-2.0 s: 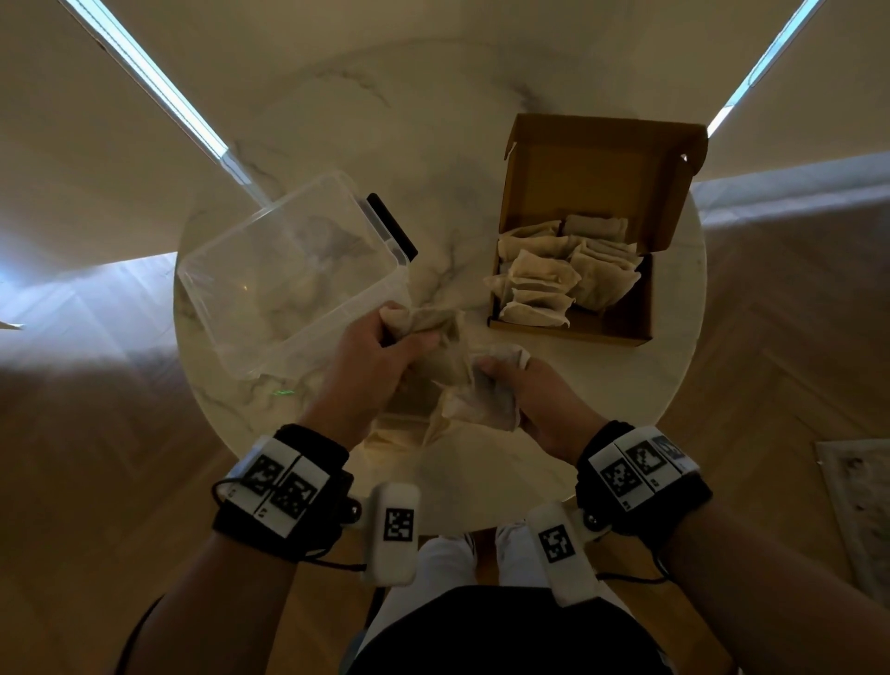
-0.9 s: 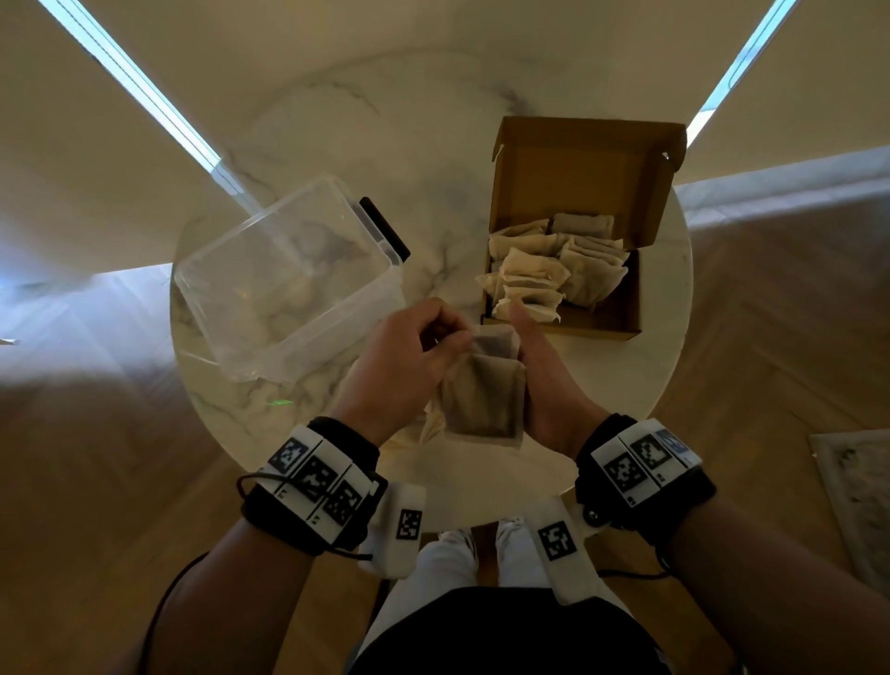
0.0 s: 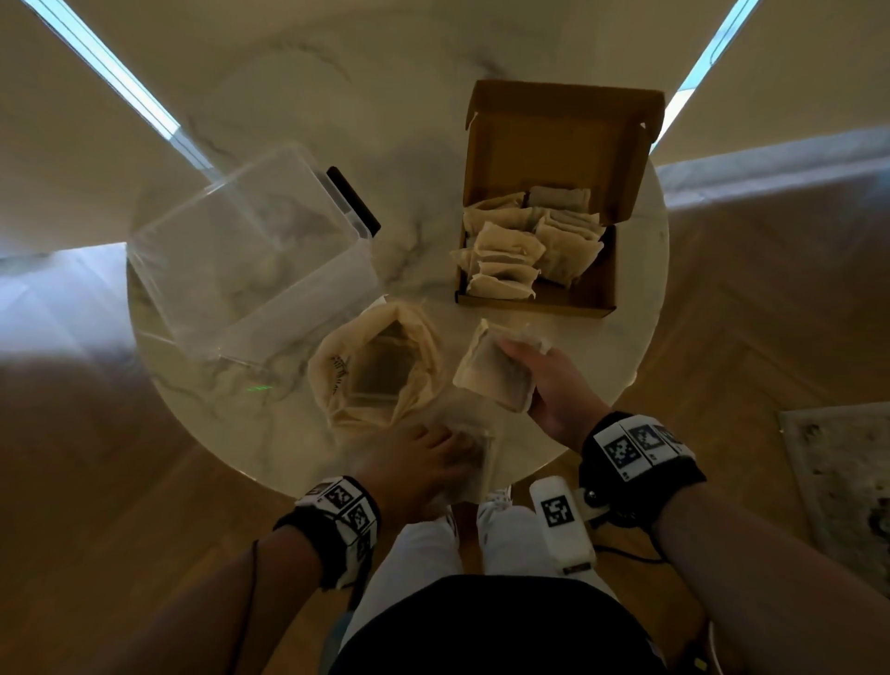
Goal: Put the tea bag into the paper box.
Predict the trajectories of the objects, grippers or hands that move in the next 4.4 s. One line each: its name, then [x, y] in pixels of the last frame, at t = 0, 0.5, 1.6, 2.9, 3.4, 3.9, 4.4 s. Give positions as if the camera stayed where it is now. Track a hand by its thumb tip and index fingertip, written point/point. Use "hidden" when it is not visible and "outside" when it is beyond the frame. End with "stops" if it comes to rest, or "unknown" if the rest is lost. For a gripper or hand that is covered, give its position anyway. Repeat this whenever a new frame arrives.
small stack of tea bags: [495, 367] [506, 370] [476, 342] [476, 360] [467, 384] [489, 362] hidden
single tea bag: [470, 462] [472, 410] [452, 344] hidden hidden hidden hidden
single tea bag: hidden hidden hidden hidden [462, 349] [445, 343] [478, 340]
left hand: [446, 523]/[468, 472] [470, 403]/[468, 410] [432, 277]/[431, 283] [399, 351]/[400, 362] [470, 341]/[452, 327] [466, 319]/[448, 330] [473, 317]/[479, 315]
right hand: [501, 339]/[491, 341] [504, 345]/[494, 345] [468, 316]/[447, 324] [474, 334]/[463, 341] [466, 335]/[443, 353] [473, 330]/[452, 334] [490, 335]/[460, 333]

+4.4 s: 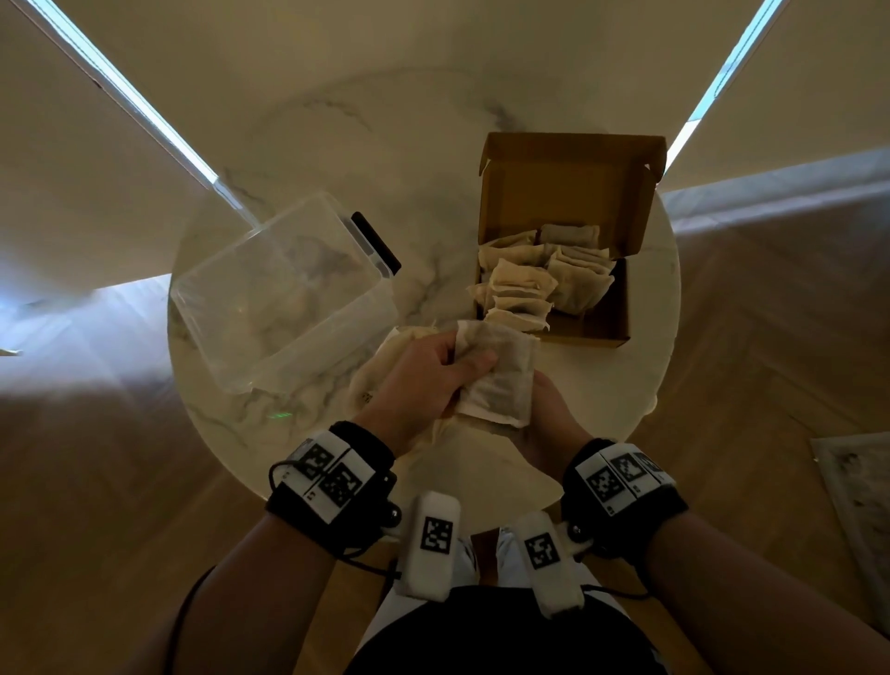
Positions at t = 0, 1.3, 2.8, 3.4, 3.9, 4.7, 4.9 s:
beige cloth bag: [385, 365] [385, 365] [385, 365] [385, 365] [390, 370] [413, 421] [427, 419]
small stack of tea bags: hidden [489, 381] [564, 300] [565, 310] stops
left hand: [489, 352]/[496, 349] [397, 396]/[410, 402] [391, 384]/[393, 391] [375, 388]/[355, 374] [360, 330]/[361, 363] [427, 382]/[445, 371] [437, 357]/[439, 366]
right hand: [506, 367]/[478, 366] [492, 360]/[477, 355] [556, 313]/[558, 286] [485, 335]/[500, 313] [462, 320]/[454, 340] [457, 347]/[466, 375] [471, 356]/[483, 387]

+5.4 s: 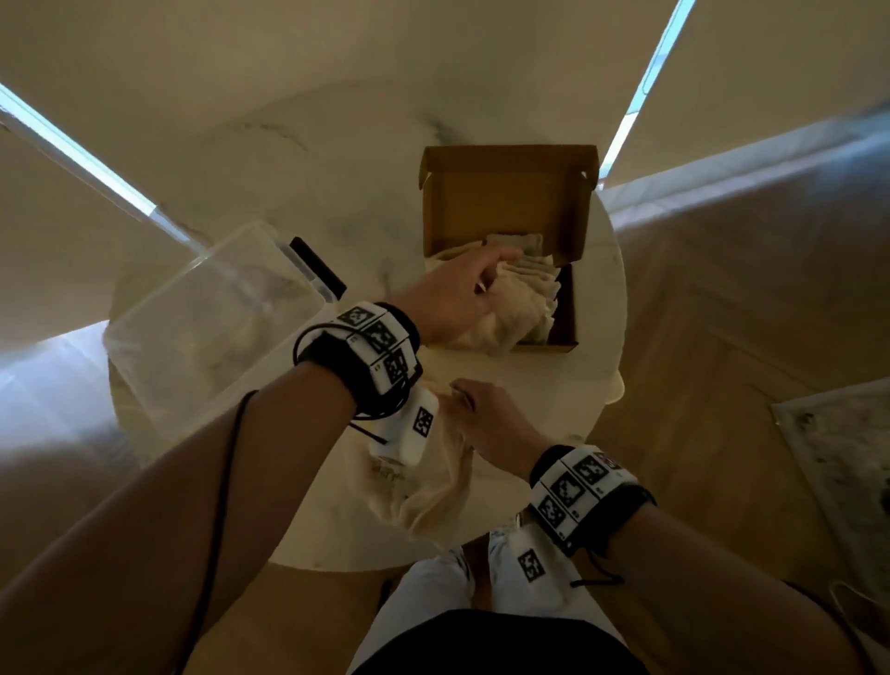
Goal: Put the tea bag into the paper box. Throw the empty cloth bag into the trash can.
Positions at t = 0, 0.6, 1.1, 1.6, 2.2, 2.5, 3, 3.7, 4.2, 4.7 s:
beige cloth bag: [420, 480] [432, 466] [431, 458] [429, 460] [430, 484] [426, 489] [453, 432] [419, 339] [394, 337] [452, 340]
single tea bag: [506, 309] [532, 316] [528, 318] [532, 325] [534, 328] [535, 327] [516, 318] stops
left hand: [500, 292]/[520, 266] [512, 304]/[521, 312] [503, 306]/[512, 311] [527, 336]/[516, 331] [524, 333]/[511, 330] [528, 329]/[510, 325] [438, 359]/[435, 343] [366, 320]/[368, 313] [397, 325]/[364, 292] [443, 362]/[455, 354]
right hand: [437, 396]/[461, 420] [461, 400]/[480, 422] [463, 385]/[477, 408] [461, 386]/[471, 412] [454, 413]/[473, 433] [447, 416]/[473, 439] [468, 353]/[460, 378] [502, 313]/[469, 325] [384, 386]/[394, 356] [444, 346]/[442, 328]

